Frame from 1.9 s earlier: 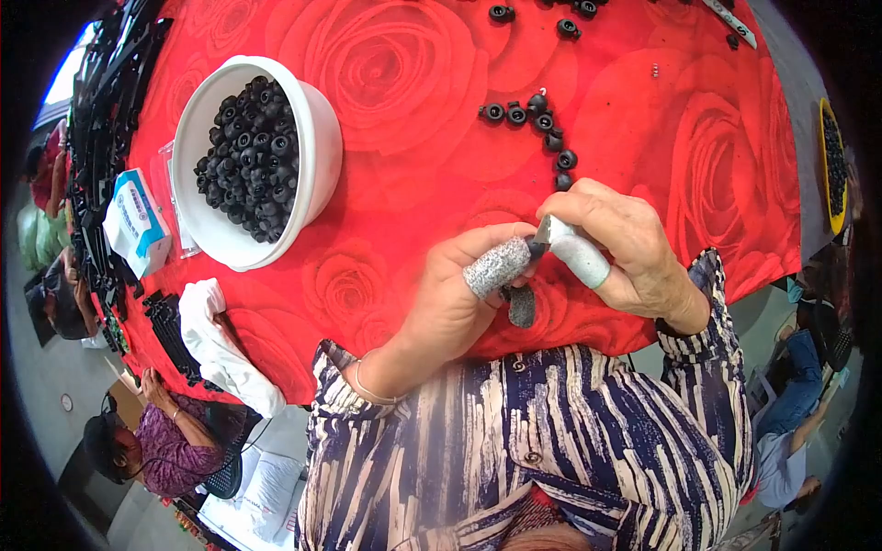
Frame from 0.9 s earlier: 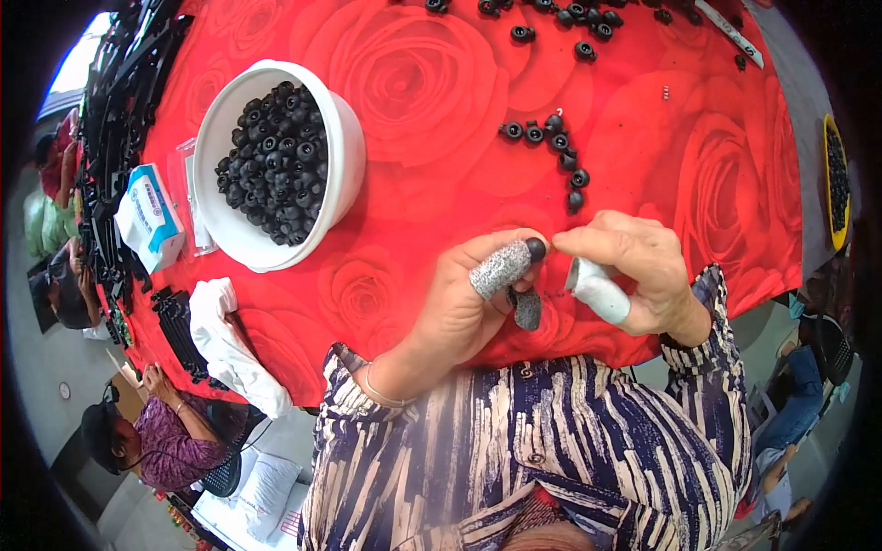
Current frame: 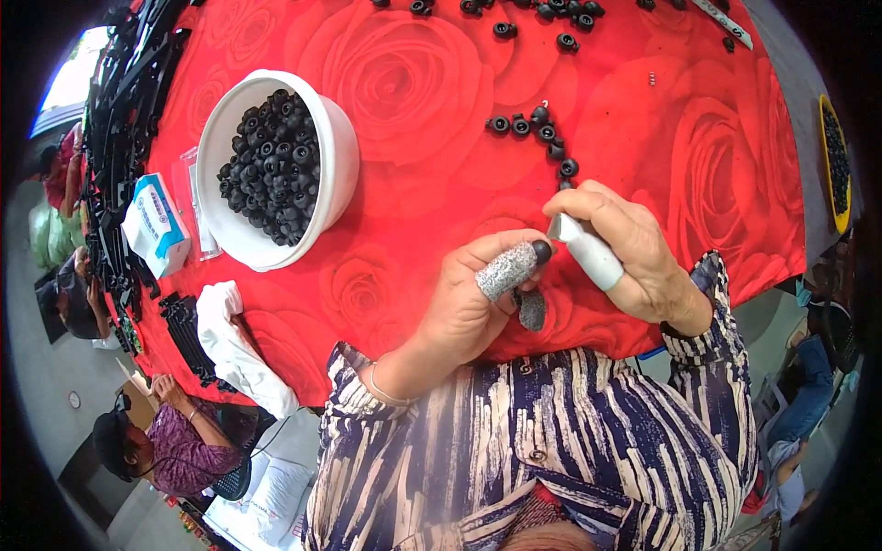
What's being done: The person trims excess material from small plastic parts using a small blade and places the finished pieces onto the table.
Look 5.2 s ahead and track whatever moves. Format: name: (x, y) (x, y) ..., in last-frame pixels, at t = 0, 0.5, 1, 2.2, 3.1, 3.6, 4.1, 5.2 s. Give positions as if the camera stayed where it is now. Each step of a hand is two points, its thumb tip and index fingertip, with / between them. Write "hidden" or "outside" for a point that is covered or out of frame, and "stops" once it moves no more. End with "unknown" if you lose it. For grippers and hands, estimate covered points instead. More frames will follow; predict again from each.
small blade with white wrapped handle: (560, 227) (552, 235) (551, 234) (563, 274) (557, 232) (546, 240) (547, 264) (577, 267)
right hand: (570, 252)/(557, 209) (568, 257)/(554, 222) (566, 246)/(557, 219) (558, 270)/(550, 232) (563, 255)/(552, 215) (561, 249)/(547, 226) (562, 266)/(551, 239) (553, 282)/(547, 259)

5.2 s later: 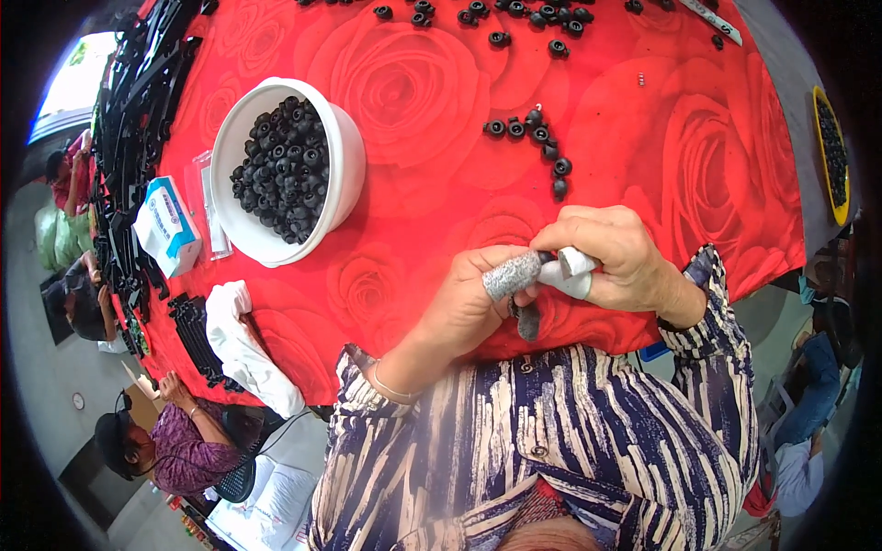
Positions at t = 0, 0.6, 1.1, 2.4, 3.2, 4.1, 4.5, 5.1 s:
small blade with white wrapped handle: (573, 262) (584, 259) (585, 272) (569, 246) (544, 240) (537, 259) (569, 290) (559, 195)
round black plastic part: (543, 258) (548, 261) (552, 267) (529, 258) (534, 260) (525, 251) (545, 261) hidden
left hand: (522, 259)/(539, 263) (523, 266)/(545, 273) (533, 271)/(550, 267) (521, 272)/(531, 248) (524, 276)/(533, 249) (517, 266)/(528, 241) (518, 269)/(527, 243) (255, 189)/(229, 166)
right hand: (551, 277)/(544, 255) (546, 287)/(546, 254) (550, 290)/(540, 256) (563, 273)/(554, 227) (557, 251)/(546, 224) (554, 269)/(545, 238) (555, 277)/(543, 239) (557, 199)/(582, 189)

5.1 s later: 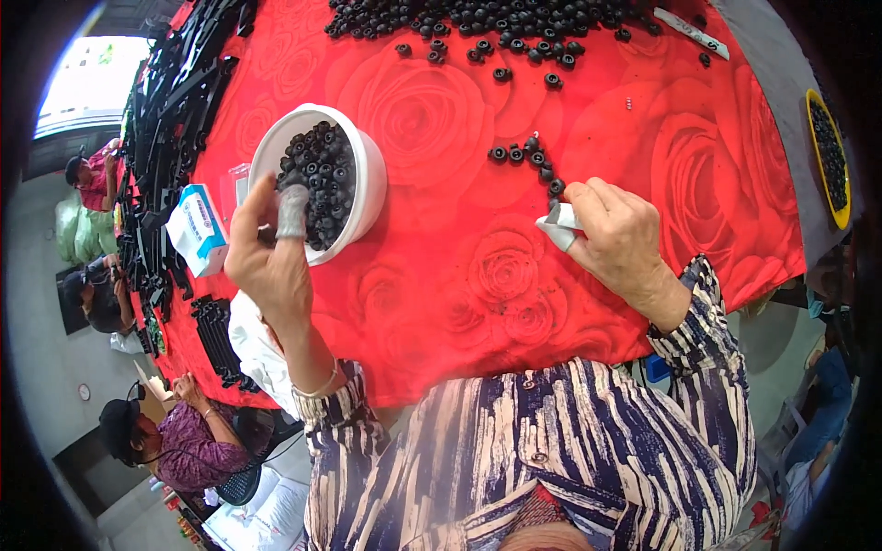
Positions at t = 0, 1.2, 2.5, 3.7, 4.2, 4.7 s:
small blade with white wrapped handle: (560, 216) (556, 255) (556, 253) (553, 315) (529, 241) (518, 241)
round black plastic part: (554, 204) (507, 255) (505, 249) (505, 268) (494, 260) (500, 259)
left hand: (291, 199)/(269, 177) (487, 263)/(507, 240) (508, 274)/(495, 243) (489, 273)/(516, 253) (475, 270)/(504, 250) (480, 269)/(504, 244)
right hand: (559, 220)/(580, 210) (516, 267)/(500, 241) (512, 269)/(513, 240) (518, 290)/(503, 261) (535, 268)/(520, 234) (531, 254)/(519, 228)

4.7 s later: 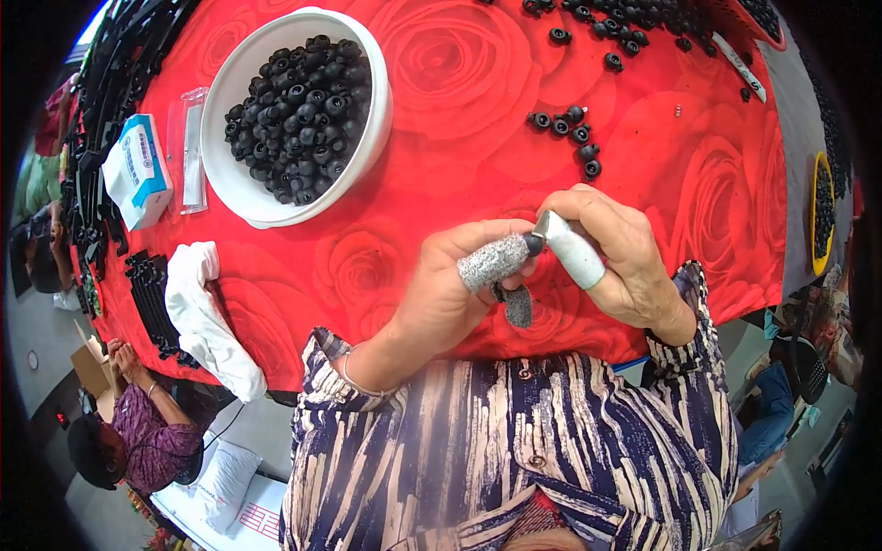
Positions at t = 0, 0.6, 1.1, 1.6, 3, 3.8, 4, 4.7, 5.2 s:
small blade with white wrapped handle: (547, 225) (545, 226) (540, 228) (549, 240) (542, 230) (545, 236) (580, 231) (582, 294) (580, 296)
left hand: (502, 251)/(533, 226) (504, 249)/(531, 227) (501, 240)/(531, 227) (498, 241)/(524, 224) (512, 249)/(533, 231) (520, 261)/(535, 236) (515, 257)/(531, 233) stops
right hand: (559, 242)/(552, 210) (557, 250)/(546, 214) (553, 242)/(539, 220) (543, 251)/(534, 213) (557, 247)/(543, 224) (556, 256)/(539, 228) (554, 258)/(548, 219) (549, 271)/(552, 241) (545, 277)/(552, 245)

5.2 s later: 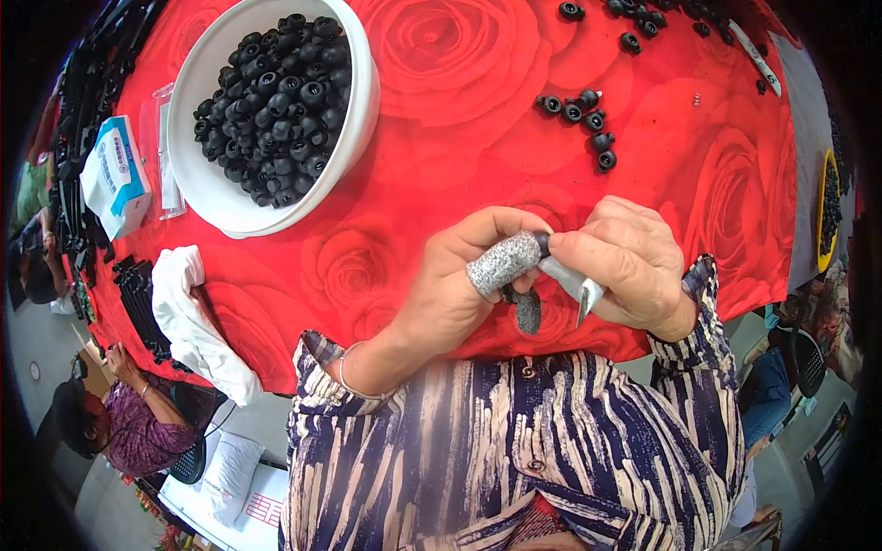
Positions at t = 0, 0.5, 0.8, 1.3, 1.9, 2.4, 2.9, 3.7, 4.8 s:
small blade with white wrapped handle: (588, 296) (595, 300) (581, 230) (550, 224) (553, 236) (556, 245) (568, 303) (583, 313) (620, 213)
round black plastic part: (542, 244) (547, 245) (538, 243) (542, 246) (544, 257) (549, 267) (536, 260) (549, 255) hidden
round black plastic part: (606, 160) (606, 160) (606, 160) (606, 160) (606, 160) (606, 160) (606, 160) (606, 160) (583, 205)
left hand: (517, 249)/(542, 224) (522, 248)/(546, 223) (512, 246)/(538, 223) (515, 249)/(542, 225) (517, 253)/(544, 233) (523, 260)/(548, 249) (517, 254)/(541, 250) (531, 246)/(554, 244) (504, 228)/(497, 181)
right hand: (550, 273)/(559, 242) (557, 276)/(564, 244) (569, 269)/(567, 211) (567, 238)/(553, 208) (575, 241)/(557, 218) (577, 257)/(561, 232) (579, 298)/(569, 276) (575, 280)/(568, 250) (579, 213)/(592, 191)

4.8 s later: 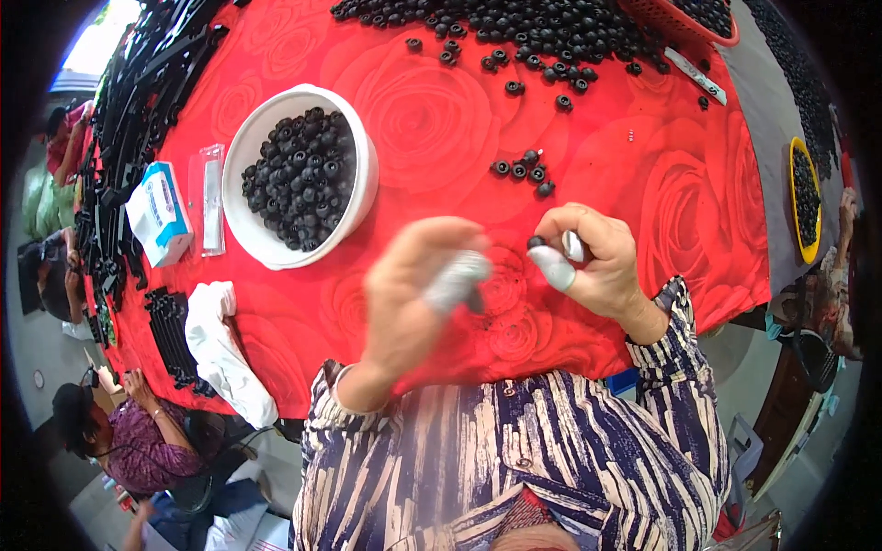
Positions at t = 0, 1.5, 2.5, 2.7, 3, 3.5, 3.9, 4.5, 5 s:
small blade with white wrapped handle: (572, 247) (570, 303) (575, 344) (575, 350) (571, 347) (586, 329) (567, 332) (572, 318) (566, 349)
round black plastic part: (536, 244) (516, 281) (522, 291) (524, 292) (523, 290) (520, 287) (519, 292) (526, 290) (528, 287)
left hand: (467, 264)/(461, 231) (515, 305)/(522, 272) (514, 308)/(531, 282) (510, 306)/(530, 289) (511, 303)/(529, 286) (519, 315)/(520, 279) (514, 304)/(521, 281) (506, 295)/(523, 283) (509, 290)/(531, 282)
right hand: (538, 253)/(545, 232) (526, 300)/(517, 272) (546, 320)/(536, 290) (550, 323)/(538, 291) (552, 318)/(536, 287) (540, 312)/(548, 275) (533, 307)/(520, 278) (528, 307)/(528, 273) (552, 317)/(540, 287)

